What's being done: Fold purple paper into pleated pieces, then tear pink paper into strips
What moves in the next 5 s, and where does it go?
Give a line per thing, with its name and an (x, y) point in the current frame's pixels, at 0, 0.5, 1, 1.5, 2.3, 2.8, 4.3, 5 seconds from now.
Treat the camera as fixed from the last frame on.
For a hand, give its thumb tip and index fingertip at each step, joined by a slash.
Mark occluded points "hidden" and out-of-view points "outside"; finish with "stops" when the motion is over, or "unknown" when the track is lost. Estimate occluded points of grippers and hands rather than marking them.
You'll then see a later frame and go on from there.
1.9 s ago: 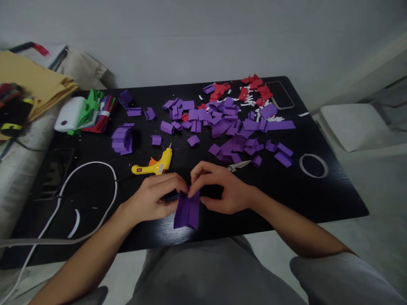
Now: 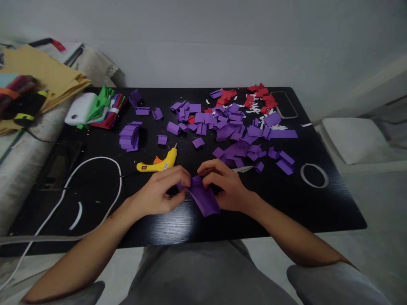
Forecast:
creased purple paper sheet: (202, 195) (202, 198) (197, 202) (191, 202) (192, 206) (188, 205) (193, 211) (193, 215)
left hand: (185, 189)/(189, 190) (186, 183)/(189, 186) (190, 187)/(192, 186) (189, 184)/(190, 186) (189, 187)/(193, 187) (189, 185)/(191, 183) (189, 196)/(190, 197) (188, 199)/(188, 202)
right hand: (203, 188)/(206, 192) (204, 187)/(200, 192) (201, 189)/(196, 193) (199, 190)/(198, 188) (195, 186)/(194, 181) (196, 185)/(195, 180) (196, 200)/(194, 195) (195, 205)/(193, 197)

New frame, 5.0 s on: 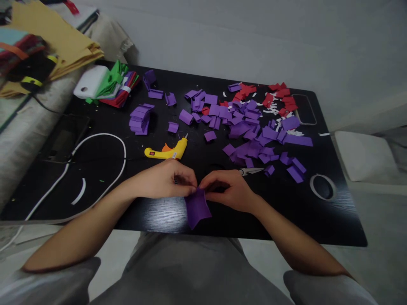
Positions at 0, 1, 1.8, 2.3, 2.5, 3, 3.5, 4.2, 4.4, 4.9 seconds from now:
creased purple paper sheet: (198, 208) (195, 216) (199, 214) (199, 206) (201, 200) (203, 183) (203, 182) (206, 167) (201, 179) (206, 175)
left hand: (194, 191)/(194, 195) (198, 196)/(194, 199) (193, 196)/(192, 200) (196, 191)/(196, 196) (199, 187)/(195, 194) (196, 181)/(198, 179) (197, 179)/(200, 177) (200, 171)/(200, 162) (194, 165)/(202, 167) (193, 159)/(199, 157)
right hand: (201, 198)/(200, 190) (198, 201)/(199, 191) (198, 200)/(195, 194) (201, 201)/(202, 195) (204, 197)/(204, 194) (208, 182)/(207, 182) (207, 182)/(206, 178) (206, 175)/(211, 166) (213, 165)/(217, 160) (207, 172)/(209, 168)

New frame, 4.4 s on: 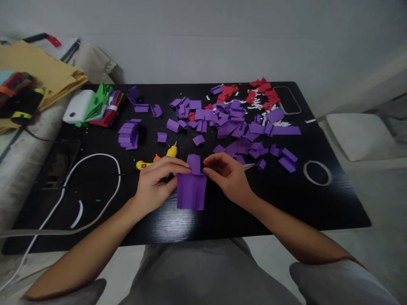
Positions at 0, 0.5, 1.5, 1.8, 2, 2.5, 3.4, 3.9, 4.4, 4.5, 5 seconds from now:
left hand: (184, 172)/(191, 173) (181, 166)/(187, 163) (196, 177)/(194, 175) (194, 182)/(192, 173) (195, 183)/(193, 175) (194, 175)/(191, 178) (195, 176)/(188, 182) (195, 176)/(181, 182) (195, 177)/(181, 183) (194, 176)/(180, 185) (196, 176)/(183, 183)
right hand: (201, 169)/(206, 163) (197, 176)/(200, 172) (195, 180)/(198, 172) (195, 180)/(197, 172) (194, 180)/(197, 172) (193, 180)/(198, 171) (193, 181)/(198, 173) (193, 178)/(197, 178) (194, 176)/(197, 178) (195, 176)/(197, 179) (191, 182)/(198, 181)

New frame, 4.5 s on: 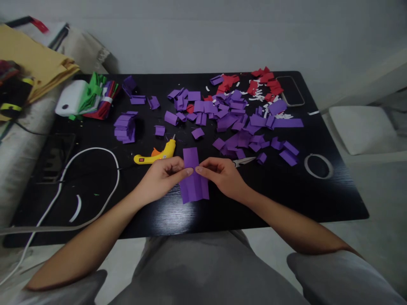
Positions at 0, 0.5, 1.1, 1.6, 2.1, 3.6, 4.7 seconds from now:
creased purple paper sheet: (193, 177) (194, 177) (193, 174) (190, 164) (196, 161) (197, 176) (194, 179)
left hand: (193, 170)/(178, 179) (195, 170)/(182, 177) (192, 169)/(186, 173) (183, 171)/(186, 173) (187, 164)/(185, 162) (193, 175)/(189, 179) (189, 173)/(186, 168)
right hand: (194, 170)/(196, 173) (190, 176)/(197, 174) (194, 172)/(195, 173) (201, 163)/(198, 167) (195, 169)/(197, 168) (196, 171)/(200, 157) (198, 168)/(201, 170)

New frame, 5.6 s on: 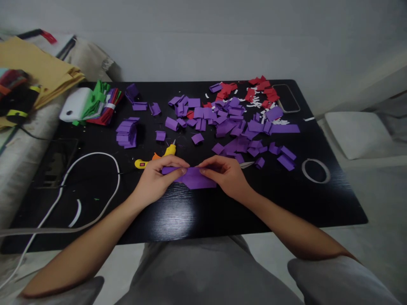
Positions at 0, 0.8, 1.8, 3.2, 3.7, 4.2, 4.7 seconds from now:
left hand: (187, 169)/(189, 167) (192, 175)/(192, 172) (190, 175)/(190, 174) (192, 169)/(191, 172) (193, 174)/(194, 175) (192, 174)/(192, 176) (193, 176)/(193, 179)

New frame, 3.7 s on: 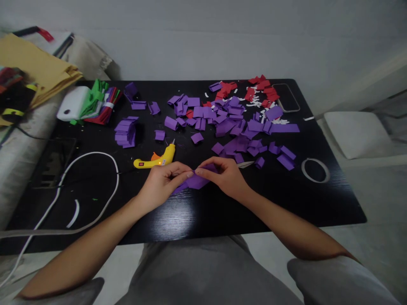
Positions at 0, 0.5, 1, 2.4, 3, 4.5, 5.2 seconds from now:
creased purple paper sheet: (196, 179) (195, 180) (195, 182) (194, 180) (195, 166) (192, 175) (192, 176)
left hand: (193, 174)/(193, 175) (192, 174)/(191, 176) (193, 176)/(192, 179) (192, 174)/(190, 178) (188, 165)/(187, 159) (189, 171)/(188, 168) (189, 171)/(190, 169)
right hand: (194, 172)/(197, 170) (198, 167)/(200, 167) (193, 176)/(196, 174) (196, 172)/(198, 171) (194, 174)/(197, 161) (197, 171)/(196, 169) (197, 172)/(198, 169)

